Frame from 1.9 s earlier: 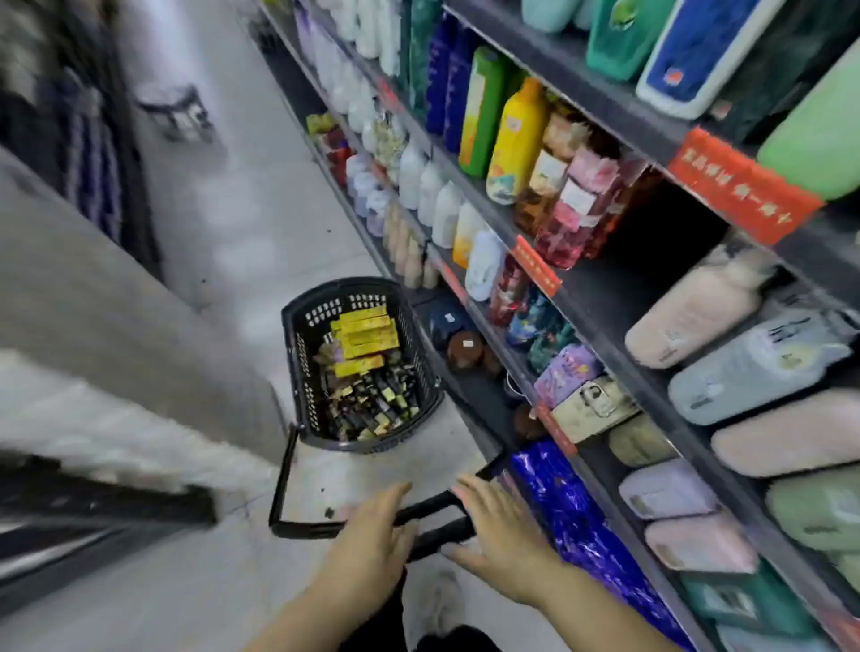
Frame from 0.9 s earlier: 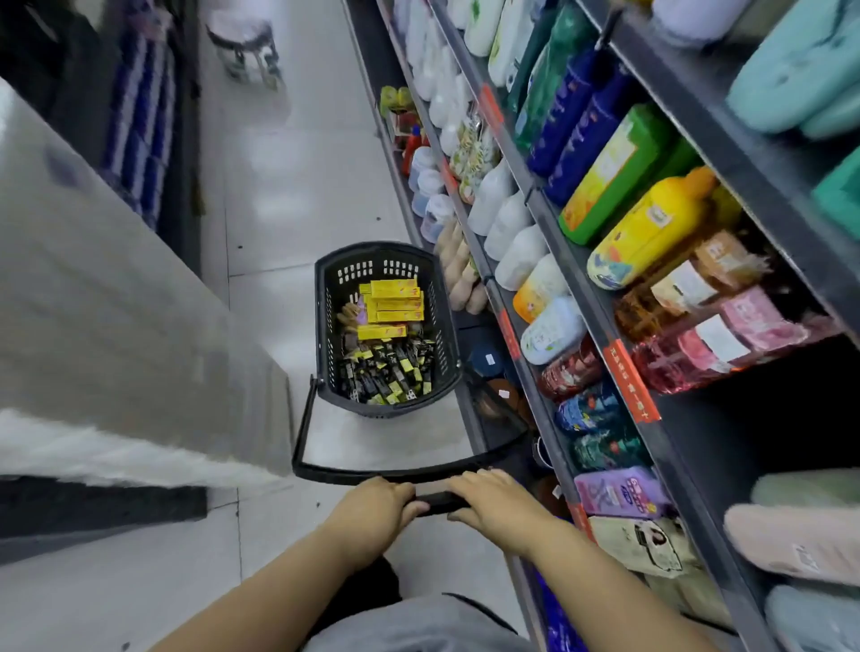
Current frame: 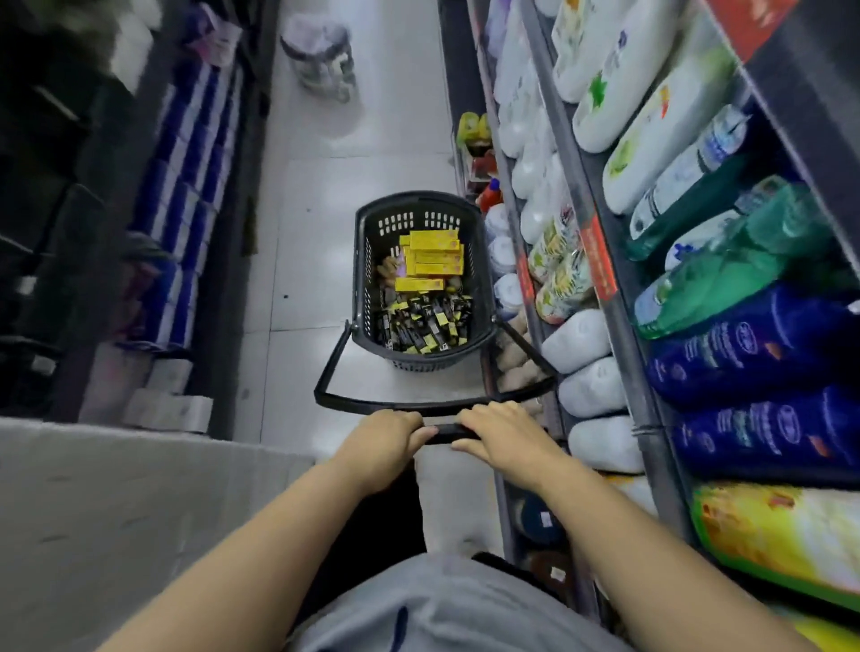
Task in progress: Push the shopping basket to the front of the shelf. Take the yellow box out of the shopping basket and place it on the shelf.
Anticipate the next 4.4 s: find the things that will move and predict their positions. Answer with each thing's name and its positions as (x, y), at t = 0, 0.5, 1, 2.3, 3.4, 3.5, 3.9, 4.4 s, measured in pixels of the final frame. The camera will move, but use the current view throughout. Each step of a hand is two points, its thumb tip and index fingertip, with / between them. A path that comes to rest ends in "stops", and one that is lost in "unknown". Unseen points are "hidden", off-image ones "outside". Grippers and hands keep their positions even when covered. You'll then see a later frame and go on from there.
black wheeled shopping basket: (422, 280) (396, 118) (410, 12) outside outside outside outside outside
left hand: (434, 423)/(413, 438) (403, 235)/(390, 248) (414, 94)/(401, 109) outside outside outside outside outside
right hand: (448, 438)/(462, 427) (418, 243)/(431, 245) (423, 102)/(430, 110) outside outside outside outside outside

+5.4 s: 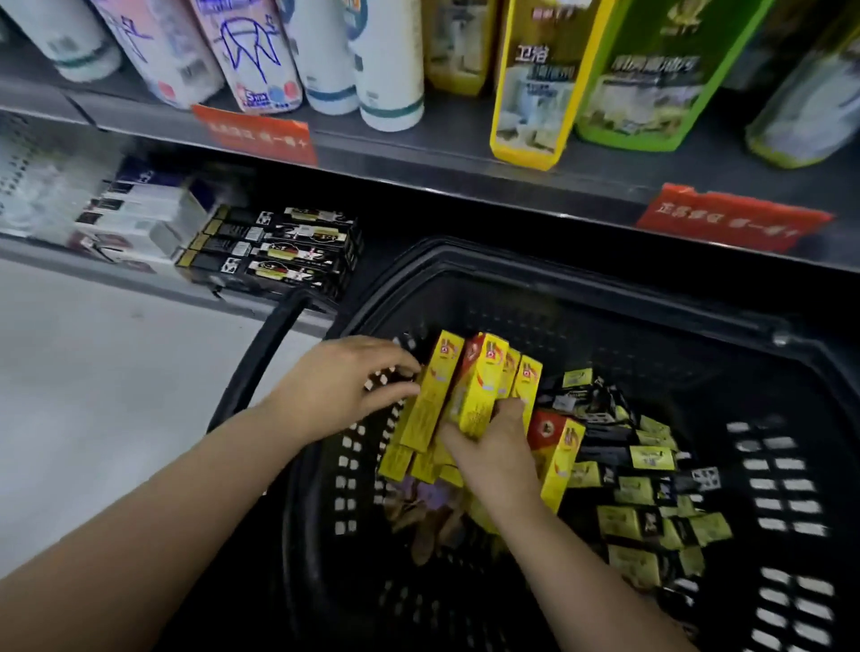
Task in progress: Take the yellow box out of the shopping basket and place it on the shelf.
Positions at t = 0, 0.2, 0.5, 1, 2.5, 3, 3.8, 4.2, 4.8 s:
yellow box with red end: (481, 387) (483, 403) (452, 444) (473, 475) (421, 428) (385, 415) (223, 355) (287, 394) (238, 343)
yellow box with red end: (554, 457) (554, 457) (554, 457) (553, 459) (458, 410) (426, 392) (253, 339) (324, 371) (258, 321)
yellow box with red end: hidden hidden hidden hidden (472, 530) (384, 549) (198, 325) (249, 310) (339, 305)
left hand: (422, 392)/(419, 371) (430, 394)/(421, 374) (476, 437)/(474, 414) (491, 464)/(486, 440) (458, 409)/(453, 393) (439, 410)/(430, 369) (254, 324)/(261, 327) (324, 356)/(332, 357) (268, 316)/(260, 312)
right hand: (442, 418)/(489, 404) (460, 422)/(494, 411) (446, 481)/(470, 457) (552, 424)/(587, 388) (480, 444)/(495, 393) (432, 452)/(464, 374) (314, 262)/(307, 287) (338, 252)/(341, 275) (393, 301)/(397, 279)

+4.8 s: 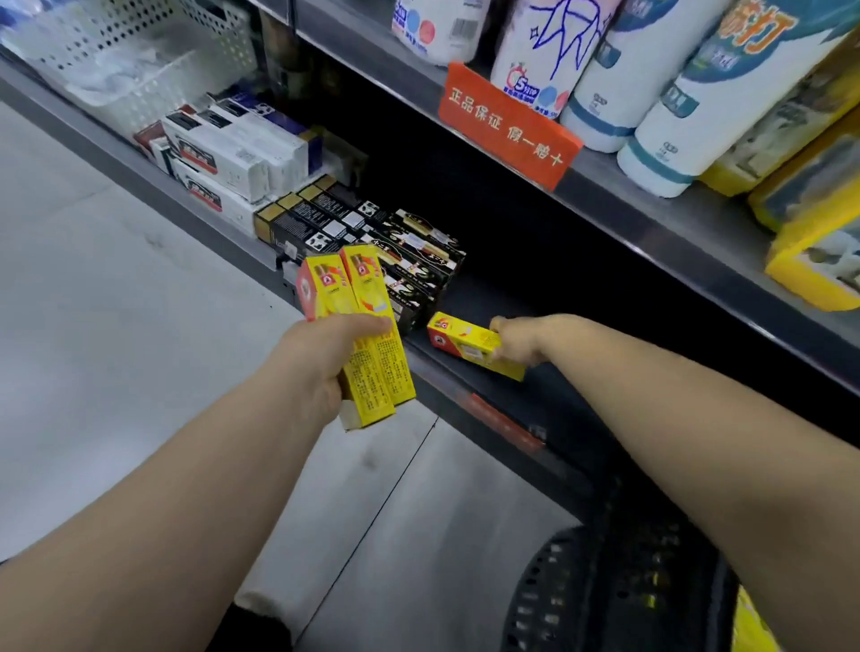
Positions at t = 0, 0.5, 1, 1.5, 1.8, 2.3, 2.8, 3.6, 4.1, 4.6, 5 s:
yellow box with red end: (343, 343) (364, 326) (394, 327) (385, 327) (402, 332) (432, 309) (472, 330) (478, 326) stops
yellow box with red end: (379, 325) (394, 313) (462, 316) (463, 336) (462, 338) (466, 339) stops
yellow box with red end: (476, 345) (453, 355) (461, 361) stops
yellow box with red end: hidden hidden hidden hidden hidden hidden hidden hidden (760, 631) outside (838, 650)
left hand: (394, 325)/(381, 315) (407, 310)/(393, 306) (434, 302)/(419, 306) (404, 285)/(393, 303) (422, 292)/(410, 310) (442, 298)/(428, 316) (428, 318)/(427, 317) (649, 468)/(660, 455) outside outside outside/(840, 609)
right hand: (492, 357)/(497, 333) (466, 373)/(474, 344) (461, 341)/(458, 303) (465, 344)/(468, 314) (476, 389)/(488, 336) (438, 335)/(444, 307) (479, 335)/(479, 303) (696, 427)/(688, 418) (704, 627)/(748, 625) outside (815, 647)/(806, 616)

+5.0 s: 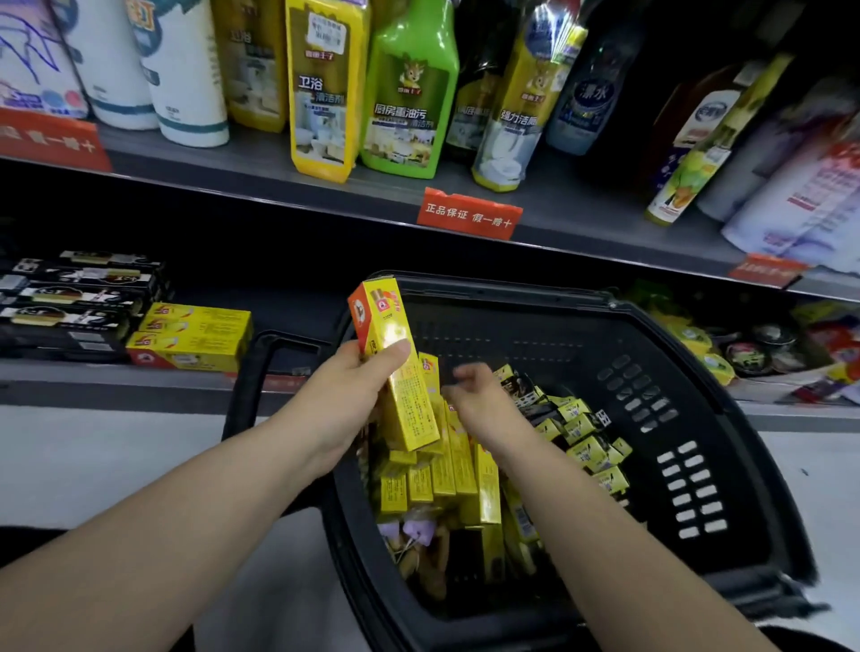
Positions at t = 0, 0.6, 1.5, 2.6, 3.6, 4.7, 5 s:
yellow box with red end: (395, 363) (373, 350) (278, 353) (68, 359) (121, 320) (102, 312) (188, 278)
yellow box with red end: (433, 397) (448, 344) (324, 338) (121, 343) (170, 297) (209, 289) (209, 289)
yellow box with red end: (407, 414) (407, 414) (380, 321) (221, 287) hidden (202, 303) (202, 303)
left hand: (407, 342)/(404, 344) (380, 321)/(387, 335) (314, 314)/(324, 322) (96, 319)/(77, 338) (132, 285)/(139, 294) (117, 279)/(125, 314) (137, 289)/(129, 313)
right hand: (440, 379)/(447, 368) (458, 356)/(458, 330) (383, 336)/(378, 321) (237, 289)/(235, 270) (162, 306)/(151, 294) (129, 334)/(99, 309) (185, 286)/(206, 270)

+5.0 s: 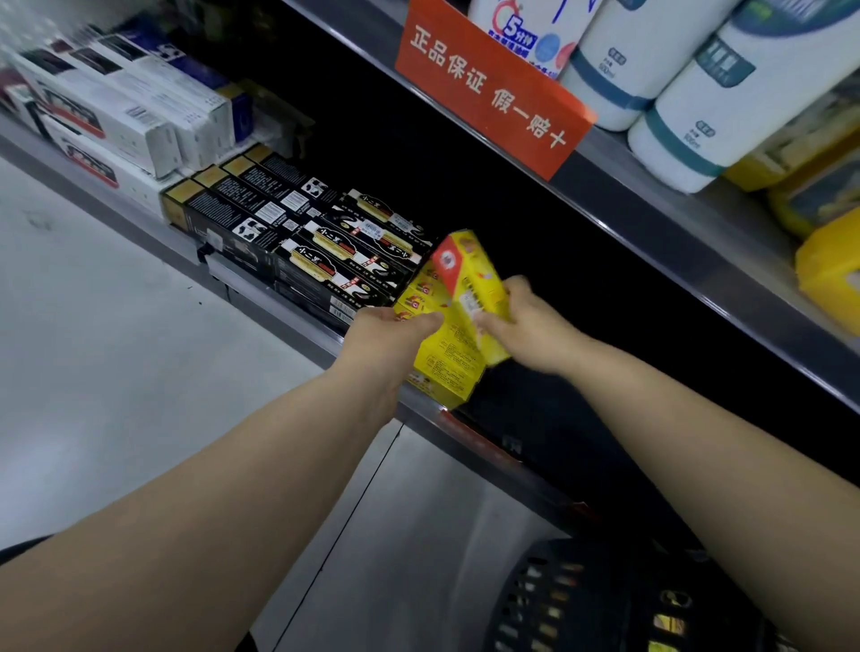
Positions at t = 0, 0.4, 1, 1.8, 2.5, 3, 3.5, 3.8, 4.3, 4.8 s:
yellow box with red end: (473, 296) (468, 268) (470, 279) stops
left hand: (442, 308)/(402, 313) (447, 317)/(428, 316) (577, 368)/(570, 357) outside outside outside outside outside outside outside
right hand: (471, 309)/(492, 292) (486, 283)/(488, 261) (539, 340)/(533, 304) outside outside outside outside outside outside outside

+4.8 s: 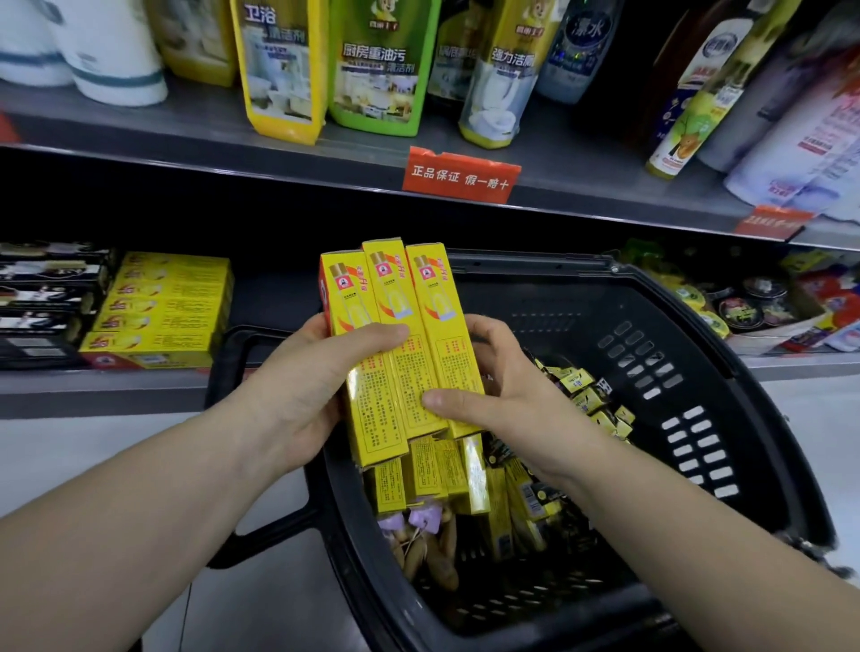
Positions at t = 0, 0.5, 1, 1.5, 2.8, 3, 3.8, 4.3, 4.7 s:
yellow box with red end: (363, 358) (133, 319) outside outside (66, 348) (66, 341) (145, 272) (143, 281) (149, 283)
yellow box with red end: (404, 339) (186, 289) outside outside (137, 300) (145, 304) (138, 300) stops
yellow box with red end: (446, 339) (256, 246) (134, 309) (132, 327) (129, 320) stops
left hand: (408, 336)/(397, 307) (173, 278)/(181, 279) outside outside (86, 313)/(89, 320) (88, 306)/(77, 315) (117, 315)/(115, 318) (109, 305)/(111, 306) (243, 266)/(253, 253)
right hand: (421, 396)/(442, 323) (283, 239)/(281, 259) (169, 311)/(180, 300) (166, 338)/(154, 304) (141, 327)/(158, 282) (182, 345)/(169, 286) (172, 279)/(167, 255) (188, 282)/(185, 253) (264, 234)/(233, 238)

